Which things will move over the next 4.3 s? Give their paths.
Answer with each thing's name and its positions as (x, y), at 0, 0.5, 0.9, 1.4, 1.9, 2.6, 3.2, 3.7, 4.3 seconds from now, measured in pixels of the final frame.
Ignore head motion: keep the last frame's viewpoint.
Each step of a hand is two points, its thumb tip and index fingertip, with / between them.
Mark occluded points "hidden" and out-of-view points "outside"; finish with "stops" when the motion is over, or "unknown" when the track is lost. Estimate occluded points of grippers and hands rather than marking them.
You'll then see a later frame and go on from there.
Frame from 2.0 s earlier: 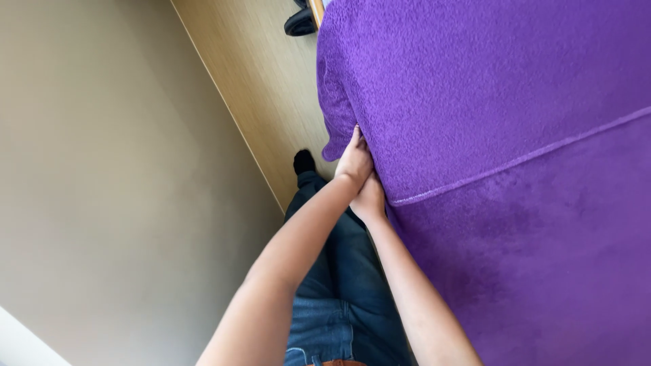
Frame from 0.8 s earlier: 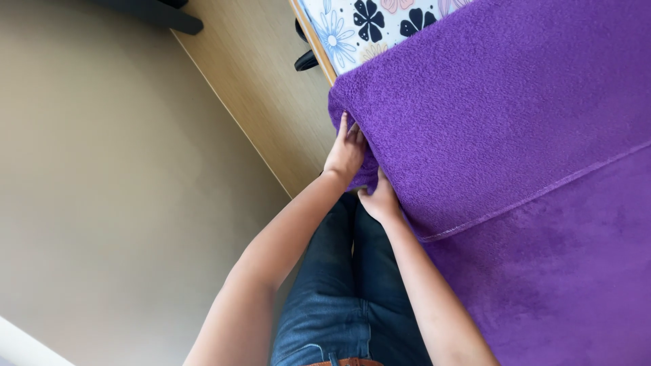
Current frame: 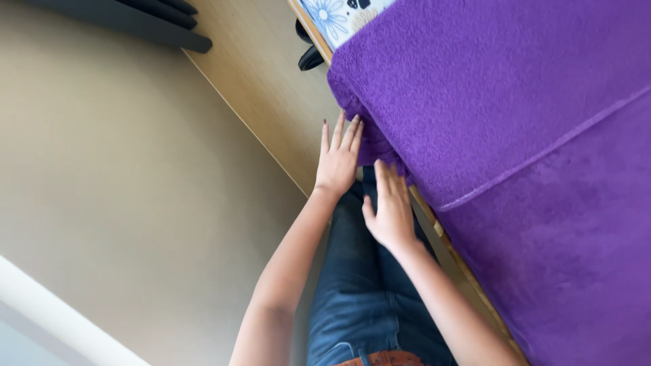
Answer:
purple fleece blanket: (524, 158) (527, 150) (533, 148) (539, 149) (549, 140) (549, 139) (527, 151) (524, 141) (530, 128)
left hand: (350, 153)/(359, 119) (370, 170)/(385, 145) (382, 160)/(388, 138) (385, 167)/(391, 140) (367, 201)/(356, 169) (348, 186)/(335, 162) (330, 152)/(310, 137) (347, 104)/(340, 100) (348, 119)/(334, 110)
right hand: (368, 197)/(381, 161) (390, 205)/(406, 171) (381, 191)/(402, 155) (384, 196)/(399, 165) (378, 201)/(384, 167) (366, 163)/(396, 128) (374, 187)/(383, 160) (372, 169)/(374, 144) (355, 129)/(363, 105)

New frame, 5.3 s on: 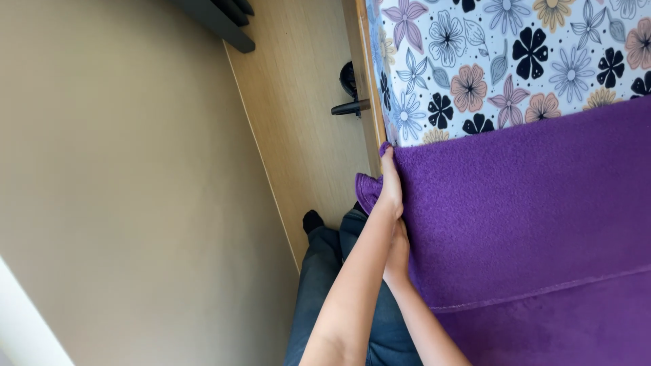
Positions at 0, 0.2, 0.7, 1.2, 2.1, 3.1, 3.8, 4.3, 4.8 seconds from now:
left hand: (390, 149)/(409, 155) (380, 165)/(389, 161) (338, 209)/(346, 199) (314, 218)/(321, 204) (363, 214)/(366, 200) (422, 228)/(415, 220) (422, 221)/(415, 206) (411, 268)/(401, 236) (428, 290)/(415, 264)
right hand: (367, 234)/(393, 207) (369, 221)/(385, 192) (378, 200)/(401, 161) (381, 192)/(399, 161) (372, 165)/(395, 155) (362, 172)/(395, 144) (362, 165)/(393, 139) (373, 250)/(389, 214) (364, 214)/(403, 186)

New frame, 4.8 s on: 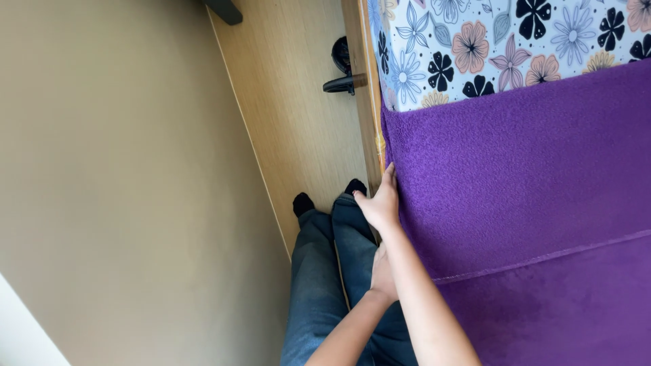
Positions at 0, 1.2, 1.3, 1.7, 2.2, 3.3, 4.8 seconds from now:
purple fleece blanket: (527, 244) (523, 237) (526, 241) (527, 247) (530, 252) (521, 251) (500, 258)
left hand: (420, 267)/(408, 241) (423, 247)/(414, 231) (425, 246)/(413, 228) (412, 240)/(409, 226) (365, 242)/(365, 228) (360, 229)/(362, 221) (359, 276)/(365, 260)
right hand: (357, 191)/(396, 162) (358, 141)/(389, 121) (357, 142)/(389, 125) (359, 164)/(389, 136) (366, 219)/(395, 196) (370, 233)/(393, 210) (369, 223)/(392, 203)

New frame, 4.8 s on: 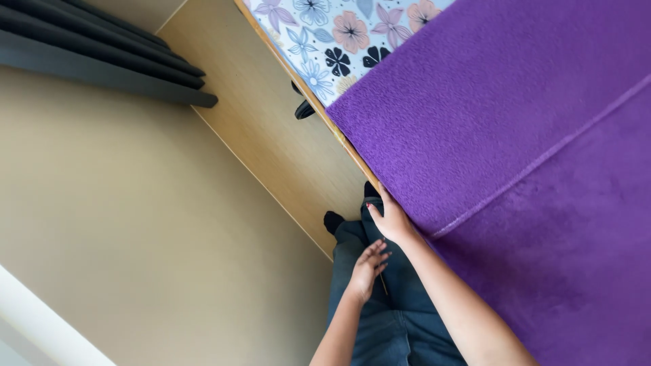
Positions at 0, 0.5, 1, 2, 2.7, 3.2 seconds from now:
purple fleece blanket: (503, 183) (498, 186) (501, 184) (506, 183) (527, 154) (526, 162)
left hand: (381, 257)/(384, 240) (380, 268)/(383, 251) (381, 256)/(384, 241) (367, 266)/(371, 253) (414, 224)/(404, 211) (417, 239)/(399, 220)
right hand: (369, 206)/(382, 180) (363, 213)/(389, 186) (380, 223)/(394, 192) (385, 225)/(399, 195) (408, 251)/(406, 229) (417, 274)/(421, 250)

